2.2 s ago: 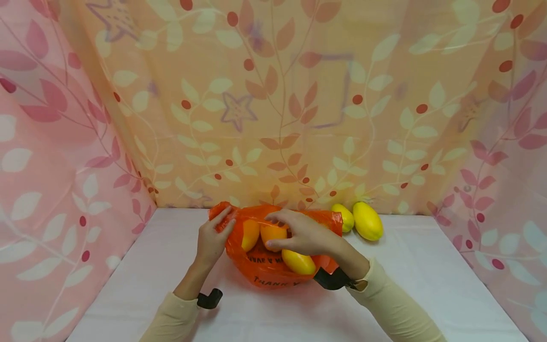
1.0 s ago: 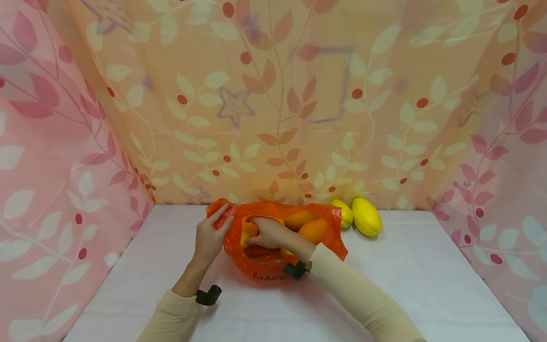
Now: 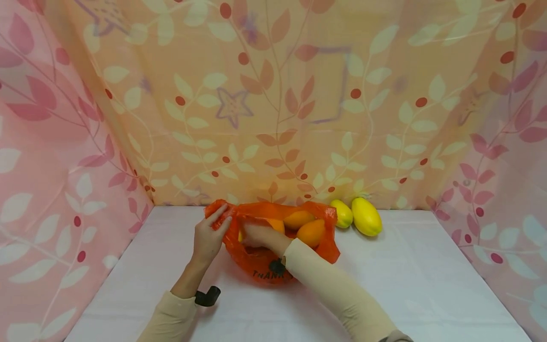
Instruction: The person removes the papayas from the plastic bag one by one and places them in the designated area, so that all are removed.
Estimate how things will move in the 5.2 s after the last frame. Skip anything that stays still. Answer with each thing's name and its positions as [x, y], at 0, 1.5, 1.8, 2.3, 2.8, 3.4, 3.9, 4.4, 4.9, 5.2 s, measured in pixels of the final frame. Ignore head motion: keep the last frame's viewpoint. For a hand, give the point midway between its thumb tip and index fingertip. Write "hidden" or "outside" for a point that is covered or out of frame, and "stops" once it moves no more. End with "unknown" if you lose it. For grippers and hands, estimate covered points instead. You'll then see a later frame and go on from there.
large yellow papaya: [243, 235] [241, 238] [241, 236] [251, 234] [258, 239] [260, 228] [266, 211] [280, 194] [299, 174] [312, 166]
right hand: [232, 233] [239, 238] [242, 237] [244, 232] [255, 233] [259, 225] [265, 208] [276, 189] [299, 169] [310, 160]

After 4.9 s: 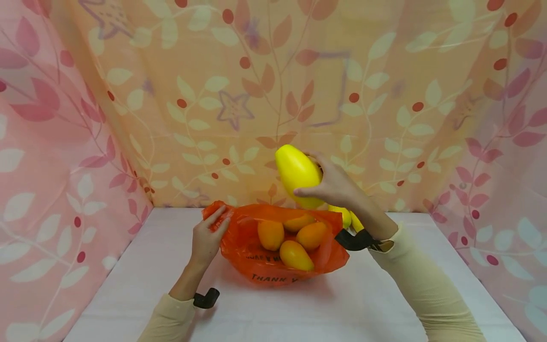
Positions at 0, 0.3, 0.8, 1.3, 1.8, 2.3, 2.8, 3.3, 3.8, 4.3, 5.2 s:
large yellow papaya: [299, 176] [312, 167] [340, 163] [359, 177] [375, 190] [384, 200] [391, 208] [395, 216] [393, 221] stops
right hand: [298, 170] [310, 162] [339, 157] [359, 170] [375, 183] [383, 195] [390, 202] [394, 212] [392, 219] [389, 219] [393, 216]

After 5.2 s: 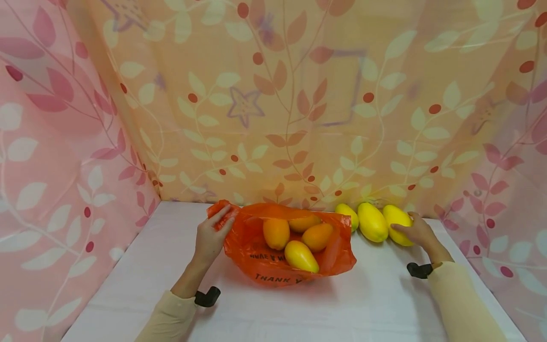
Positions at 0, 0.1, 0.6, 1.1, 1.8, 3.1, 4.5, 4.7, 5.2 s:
right hand: [403, 220] [403, 220] [406, 215] [407, 204] [398, 186] [335, 188] [280, 249] [283, 250] [291, 252]

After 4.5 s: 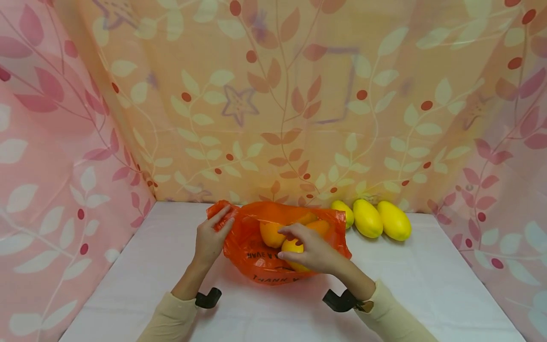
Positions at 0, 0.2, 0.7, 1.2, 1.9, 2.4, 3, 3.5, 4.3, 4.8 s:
greenish-yellow papaya: [297, 255] [297, 255] [295, 253] [291, 253] [286, 256] [285, 254] [287, 248] [306, 224] [334, 195] [345, 187]
right hand: [277, 246] [280, 247] [288, 249] [287, 253] [283, 256] [282, 254] [282, 248] [301, 222] [332, 188] [344, 179]

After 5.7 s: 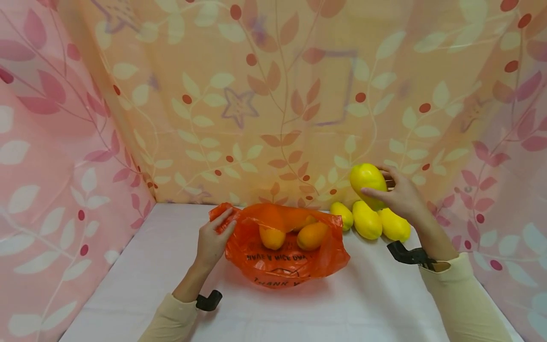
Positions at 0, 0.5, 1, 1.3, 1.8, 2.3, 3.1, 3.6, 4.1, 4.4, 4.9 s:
greenish-yellow papaya: [369, 185] [378, 189] [387, 191] [390, 193] [396, 196] [404, 200] [419, 213] [420, 223] [421, 232] stops
right hand: [369, 177] [380, 180] [388, 183] [391, 184] [398, 187] [408, 191] [422, 206] unknown

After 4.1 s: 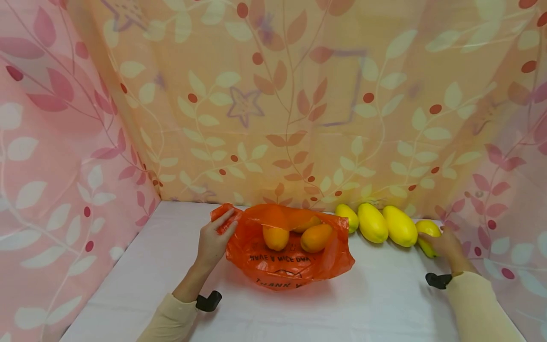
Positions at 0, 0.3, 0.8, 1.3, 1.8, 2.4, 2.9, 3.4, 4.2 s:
right hand: [432, 229] [437, 230] [440, 229] [442, 211] [430, 187] [401, 177] [368, 181] [327, 198] [269, 245]

